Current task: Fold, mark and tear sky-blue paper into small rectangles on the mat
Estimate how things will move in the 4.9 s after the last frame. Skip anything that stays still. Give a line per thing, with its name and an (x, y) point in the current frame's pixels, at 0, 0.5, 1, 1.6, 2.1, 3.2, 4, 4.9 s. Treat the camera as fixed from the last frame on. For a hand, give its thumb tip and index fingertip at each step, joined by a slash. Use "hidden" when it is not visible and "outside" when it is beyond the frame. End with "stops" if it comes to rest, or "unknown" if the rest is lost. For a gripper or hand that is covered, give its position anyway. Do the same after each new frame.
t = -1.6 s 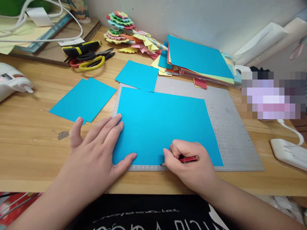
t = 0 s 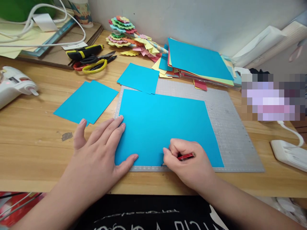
large sky-blue paper sheet: (166, 129) (166, 129) (166, 129) (166, 129) (167, 134) hidden (186, 114) (166, 110)
short red pencil: (182, 157) (182, 157) (194, 149) (263, 122) (229, 135) (218, 108) hidden (228, 106)
left hand: (134, 154)/(127, 127) (134, 154)/(127, 126) (135, 154)/(127, 126) (91, 156)/(94, 136) (100, 143)/(109, 132) unknown
right hand: (166, 151)/(184, 161) (167, 151)/(184, 161) (181, 140)/(189, 152) (253, 113)/(240, 115) (223, 132)/(212, 128) (222, 108)/(213, 100) unknown

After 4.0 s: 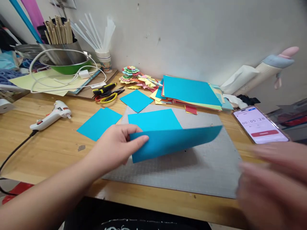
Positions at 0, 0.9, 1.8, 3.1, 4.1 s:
large sky-blue paper sheet: (168, 135) (160, 131) (170, 138) (174, 136) (174, 138)
left hand: (148, 138)/(140, 148) (131, 124)/(134, 117) (139, 135)/(144, 125) (137, 129)/(141, 115) (145, 138)/(146, 133)

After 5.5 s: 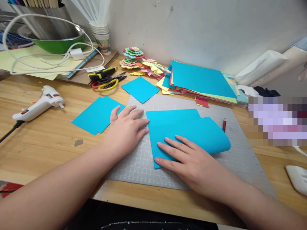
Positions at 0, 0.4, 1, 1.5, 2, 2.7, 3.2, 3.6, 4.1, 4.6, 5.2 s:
left hand: (147, 129)/(149, 124) (147, 129)/(149, 124) (147, 128)/(149, 123) (147, 128)/(149, 123) (147, 129)/(149, 123) (154, 129)/(149, 124) (156, 133)/(148, 123) (156, 133)/(148, 123) (156, 132)/(148, 123) (156, 132)/(148, 123) (157, 131)/(153, 117)
right hand: (173, 165)/(155, 162) (173, 165)/(156, 162) (173, 165)/(156, 162) (173, 165)/(156, 162) (173, 165)/(156, 163) (173, 165)/(156, 162) (171, 173)/(155, 168) (161, 187)/(154, 179) (168, 184)/(157, 166) (174, 180)/(162, 164) (171, 177)/(160, 162)

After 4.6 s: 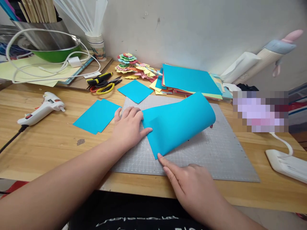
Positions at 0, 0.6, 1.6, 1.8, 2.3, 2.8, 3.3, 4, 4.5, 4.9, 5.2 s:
large sky-blue paper sheet: (175, 125) (175, 124) (172, 127) (172, 128) (171, 124) (172, 128) (171, 132) (171, 126) (165, 136) (162, 134) (167, 128)
left hand: (151, 128)/(144, 121) (152, 128)/(148, 116) (151, 127)/(148, 116) (151, 127)/(148, 115) (147, 126)/(149, 118) (149, 131)/(152, 123) (151, 137)/(153, 126) (152, 148)/(169, 147) (132, 140)/(143, 136) (163, 165)/(176, 159) (173, 158)/(181, 152)
right hand: (168, 168)/(158, 156) (165, 166)/(156, 155) (212, 138)/(206, 137) (207, 136)/(207, 143) (161, 156)/(151, 138) (154, 156)/(148, 135) (182, 126)/(180, 113) (197, 116)/(189, 108) (188, 130)/(176, 125) (187, 131)/(176, 125) (190, 165)/(181, 150)

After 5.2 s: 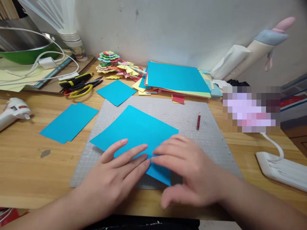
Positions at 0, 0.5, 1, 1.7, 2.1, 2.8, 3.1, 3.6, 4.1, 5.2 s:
large sky-blue paper sheet: (138, 137) (145, 131) (145, 134) (136, 136) (132, 135) (145, 134) (142, 135) (142, 132) (142, 137) (150, 129)
left hand: (140, 174)/(153, 166) (134, 153)/(143, 152) (139, 163)/(146, 164) (120, 160)/(131, 161) (135, 164)/(143, 161) (108, 159)/(106, 171) (96, 163)/(92, 169) (88, 145)/(90, 146) (120, 140)/(111, 126) (107, 105)/(111, 119)
right hand: (155, 184)/(153, 162) (163, 159)/(156, 154) (152, 165)/(151, 165) (203, 123)/(201, 131) (163, 162)/(158, 164) (182, 146)/(177, 154) (179, 146)/(175, 155) (185, 140)/(181, 147) (168, 131)/(166, 119) (188, 118)/(178, 110)

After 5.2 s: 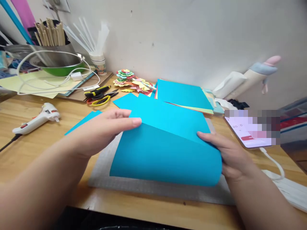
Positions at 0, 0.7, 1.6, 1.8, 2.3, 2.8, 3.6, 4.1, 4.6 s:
large sky-blue paper sheet: (166, 137) (156, 147) (157, 155) (160, 165) (150, 172) (145, 172) (143, 180) (147, 166) (158, 109)
left hand: (141, 118)/(137, 127) (141, 129)/(141, 128) (138, 129)/(141, 129) (135, 131)/(138, 131) (144, 142)/(144, 140) (141, 147)/(137, 147) (137, 147)/(128, 152) (137, 137)/(130, 143) (131, 124)/(137, 127)
right hand: (196, 131)/(186, 124) (181, 131)/(174, 125) (180, 139)/(176, 126) (182, 145)/(179, 143) (175, 154)/(171, 154) (168, 137)/(164, 140) (152, 148)/(158, 152) (182, 133)/(185, 138) (188, 146)/(183, 148)

